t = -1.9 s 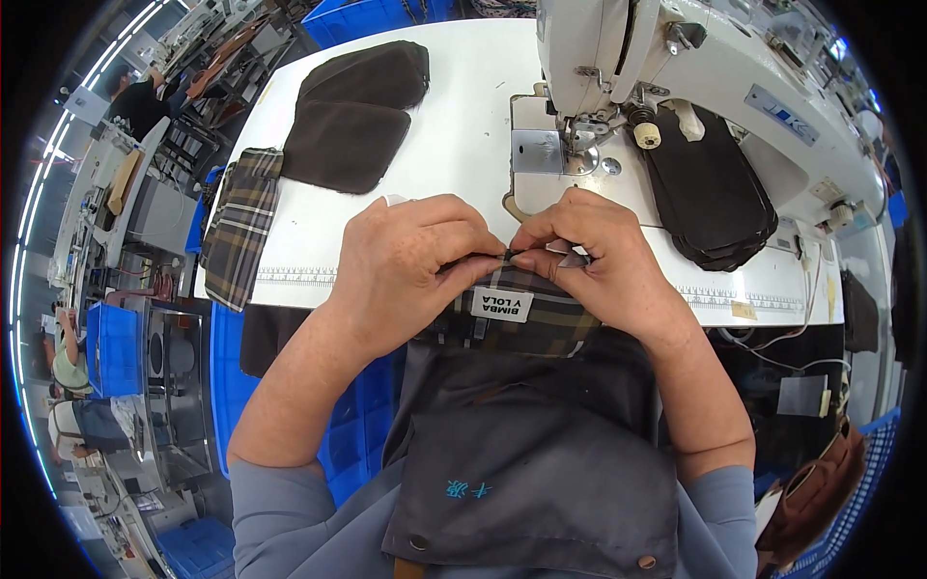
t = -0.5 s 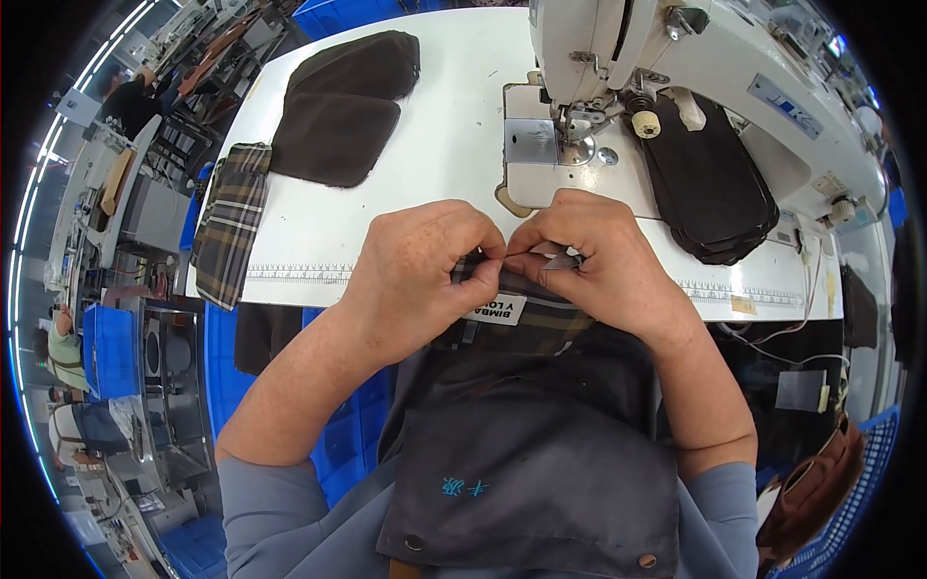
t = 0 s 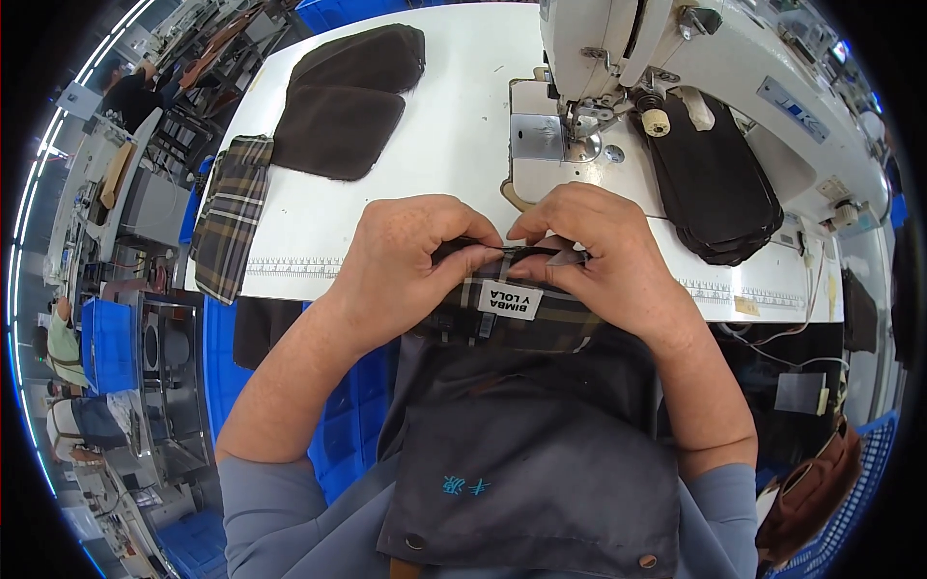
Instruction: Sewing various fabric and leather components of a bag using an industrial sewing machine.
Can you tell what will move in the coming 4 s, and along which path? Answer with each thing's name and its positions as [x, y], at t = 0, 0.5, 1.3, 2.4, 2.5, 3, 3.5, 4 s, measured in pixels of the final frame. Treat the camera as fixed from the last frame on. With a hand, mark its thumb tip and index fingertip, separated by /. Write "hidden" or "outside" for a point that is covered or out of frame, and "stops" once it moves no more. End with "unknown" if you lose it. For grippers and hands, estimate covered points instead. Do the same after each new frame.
plaid bag panel with white label and dark backing: [514, 301] [501, 294] [493, 283] [504, 230] [498, 233] [483, 235] [472, 227] [454, 157]
metal thread snips: [566, 256] [579, 244] [587, 230] [629, 205] [625, 205] [611, 213] [608, 218] [626, 220]
left hand: [485, 258]/[488, 242] [463, 210]/[463, 204] [445, 196]/[450, 209] [421, 207]/[429, 197] [423, 222]/[426, 200] [415, 212]/[414, 184] [400, 193]/[401, 169] [355, 146]/[352, 116]
right hand: [529, 258]/[530, 240] [534, 253]/[536, 242] [528, 250]/[544, 252] [574, 195]/[571, 200] [571, 195]/[565, 203] [559, 214]/[554, 216] [558, 215]/[548, 218] [571, 208]/[564, 197]

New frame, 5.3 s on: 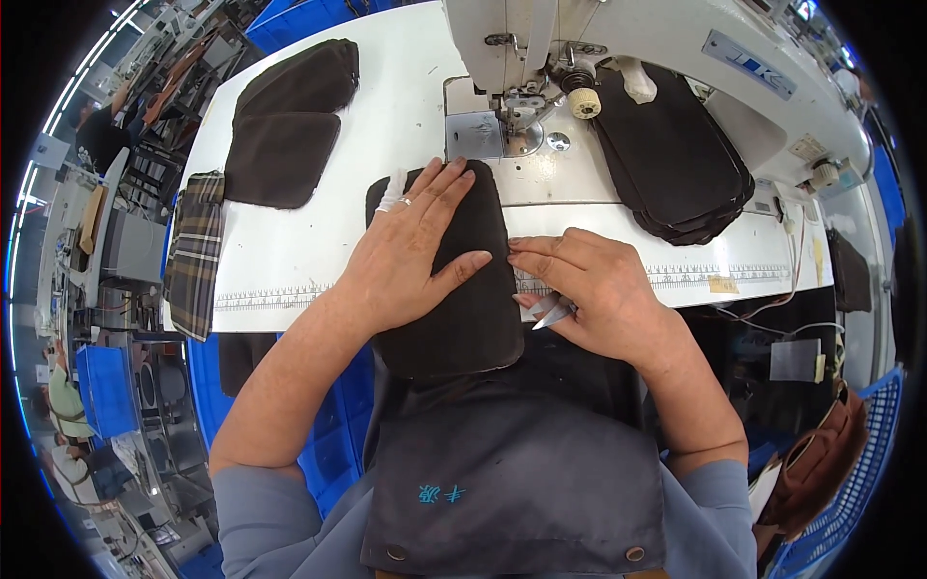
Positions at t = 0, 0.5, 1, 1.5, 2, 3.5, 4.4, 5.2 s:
plaid bag panel with white label and dark backing: [446, 272] [446, 277] [435, 280] [397, 252] [438, 236] [456, 209] [459, 196] [459, 192]
metal thread snips: [550, 310] [549, 322] [538, 315] [560, 265] [522, 228] [521, 214] [543, 265] [546, 314]
left hand: [479, 251]/[462, 170] [492, 280]/[480, 184] [406, 366]/[436, 298] [348, 181]/[348, 172] [415, 162]/[405, 148] [446, 154]/[410, 85] [438, 309]/[501, 255] [476, 276]/[517, 222]
right hand: [532, 297]/[519, 260] [531, 316]/[520, 281] [521, 315]/[508, 277] [501, 271]/[499, 238] [512, 230]/[502, 185] [524, 206]/[515, 180] [547, 257]/[533, 220] [551, 284]/[540, 267]

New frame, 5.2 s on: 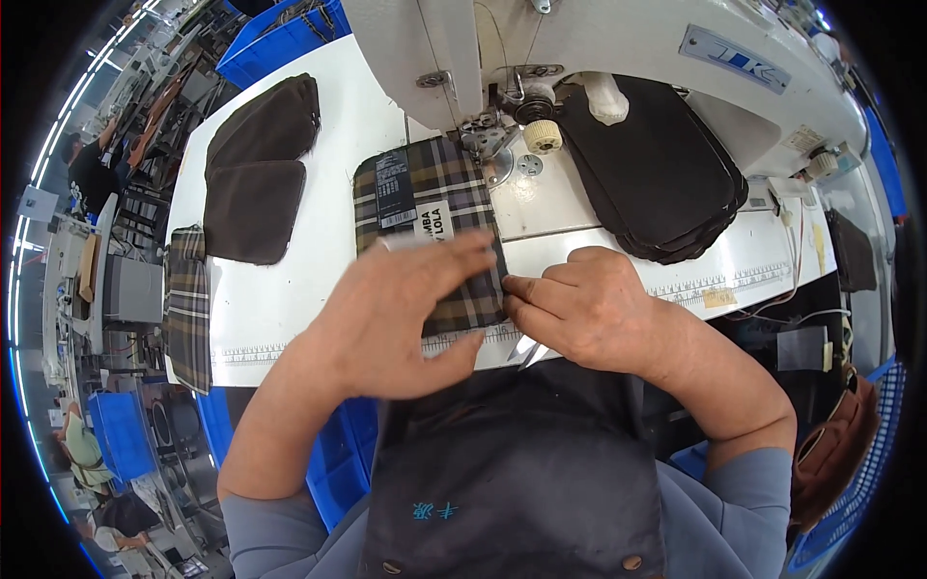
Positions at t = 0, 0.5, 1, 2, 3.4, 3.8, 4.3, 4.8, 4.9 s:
plaid bag panel with white label and dark backing: [429, 234] [414, 208] [399, 159] [391, 132] [330, 357] [341, 344] [348, 330] [281, 359] [261, 318]
metal thread snips: [532, 350] [529, 336] [505, 272] [505, 233] [526, 221] [532, 229] [531, 234] [534, 238] [538, 240]
left hand: [455, 321]/[492, 260] [481, 265]/[491, 208] [472, 223]/[478, 184] [459, 198]/[466, 173] [430, 408]/[424, 363] [390, 384]/[384, 363] [398, 384]/[393, 361] [336, 364]/[334, 339] [260, 323]/[251, 307]
right hand: [535, 318]/[521, 302] [532, 305]/[523, 290] [510, 255]/[511, 243] [516, 233]/[496, 197] [518, 219]/[501, 201] [526, 222]/[497, 205] [526, 231]/[497, 214] stops

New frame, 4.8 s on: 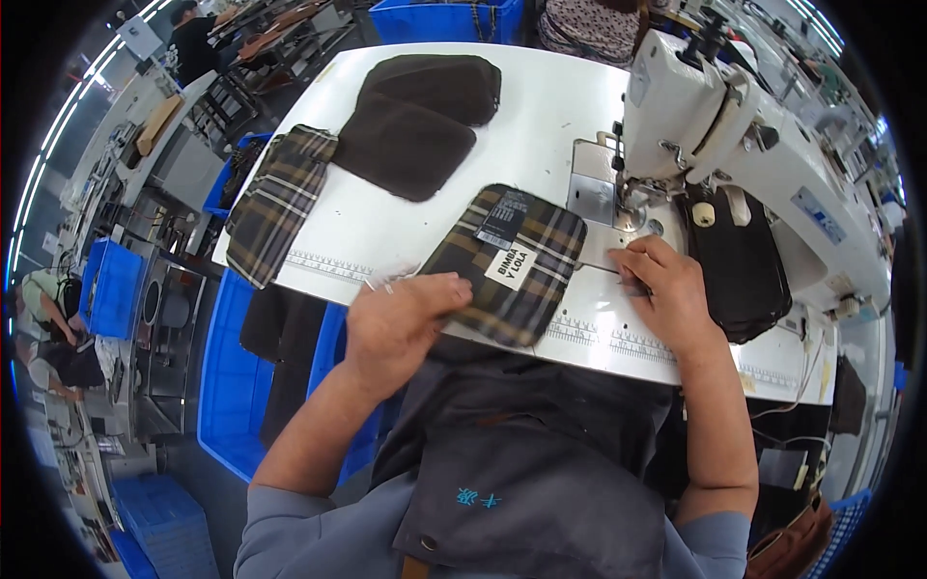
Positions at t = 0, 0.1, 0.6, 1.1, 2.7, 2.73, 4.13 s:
plaid bag panel with white label and dark backing: [504, 266] [476, 229] [410, 147] [416, 132] [417, 104] stops
metal thread snips: [634, 282] [636, 285] [634, 287] [630, 291] [789, 329] [788, 329] [802, 333]
dark lining panel: [739, 261] [739, 261] [739, 261] [739, 261] [742, 261] [744, 262] [692, 340]
left hand: [434, 314]/[457, 289] [390, 241]/[390, 223] [375, 166]/[371, 125] [385, 174]/[413, 154] [704, 316]/[721, 289] [705, 315]/[722, 290] [618, 404]/[632, 402]
right hand: [627, 278]/[616, 258] [628, 279]/[618, 258] [626, 278]/[617, 257] [624, 282]/[614, 260] [786, 325]/[787, 330] [788, 326]/[789, 330] [724, 315]/[711, 299]

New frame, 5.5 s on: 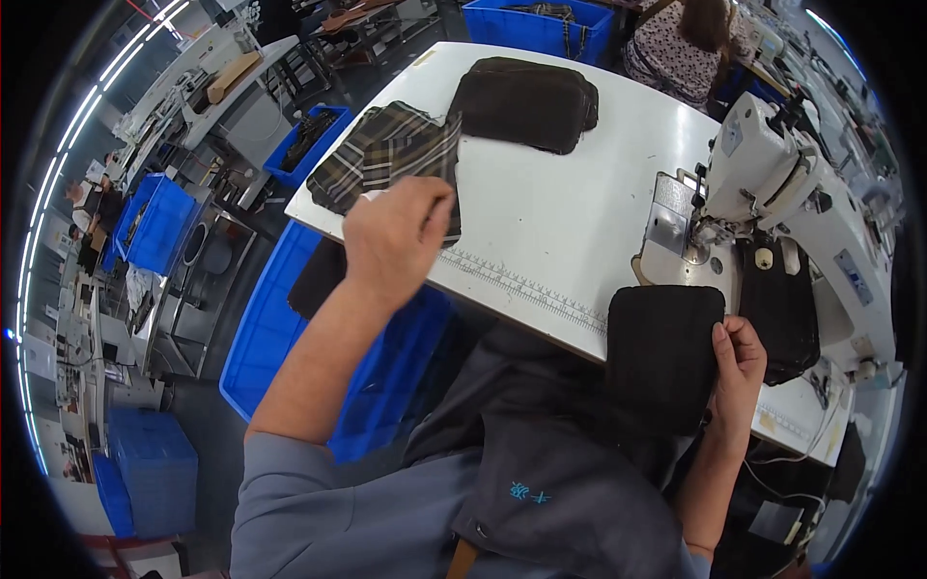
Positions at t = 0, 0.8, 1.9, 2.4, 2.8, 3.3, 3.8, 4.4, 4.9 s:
dark lining panel: [662, 356] [614, 350] [657, 339] [652, 338] [609, 325] [612, 292] [615, 288] [632, 276] [641, 266]
plaid fabric panel: [416, 171] [648, 266] hidden hidden hidden hidden hidden hidden hidden
left hand: [451, 202]/[445, 193] [611, 264]/[610, 241] [664, 283]/[659, 275] [657, 285]/[654, 275] [647, 259]/[646, 254] [665, 234]/[662, 223] [664, 227]/[658, 218] [634, 277]/[650, 246] [625, 335]/[642, 332]
right hand: [716, 326]/[713, 327] [647, 295]/[648, 296] [679, 314]/[688, 326] [673, 319]/[687, 331] [667, 325]/[663, 300] [678, 289]/[672, 270] [683, 283]/[675, 261] [681, 303]/[688, 279] [631, 390]/[649, 350]

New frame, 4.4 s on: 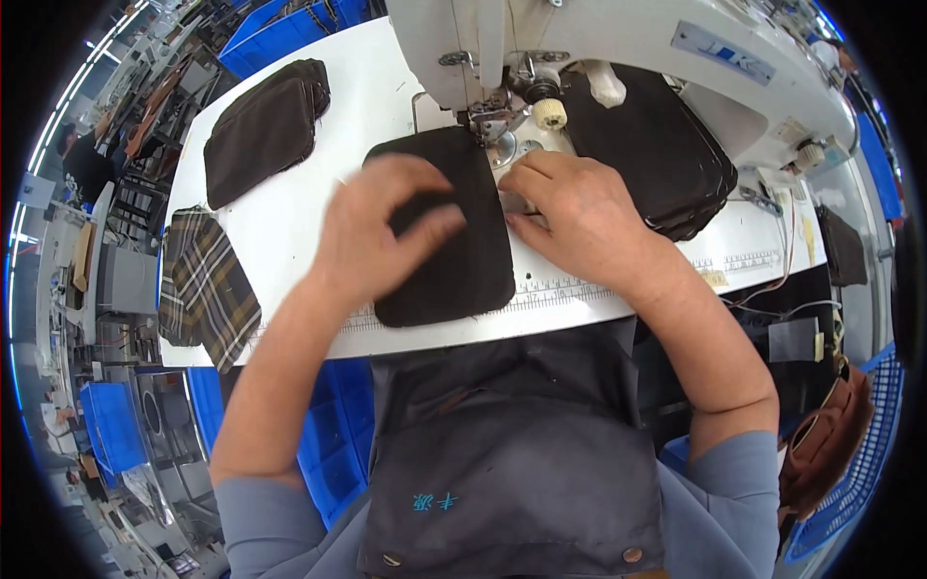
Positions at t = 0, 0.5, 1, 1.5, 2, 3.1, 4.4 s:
dark lining panel: [442, 227] [434, 217] [435, 218] [436, 219] [435, 219] [430, 220] [393, 126]
left hand: [443, 227]/[439, 184] [464, 298]/[479, 284] [465, 305]/[482, 292] [468, 313]/[481, 303] [467, 295]/[467, 266] [455, 316]/[488, 300] [453, 171]/[464, 157]
right hand: [520, 215]/[510, 187] [514, 344]/[503, 295] [515, 344]/[503, 305] [528, 327]/[528, 307] [516, 295]/[514, 283] [521, 315]/[522, 297] [503, 199]/[499, 164]

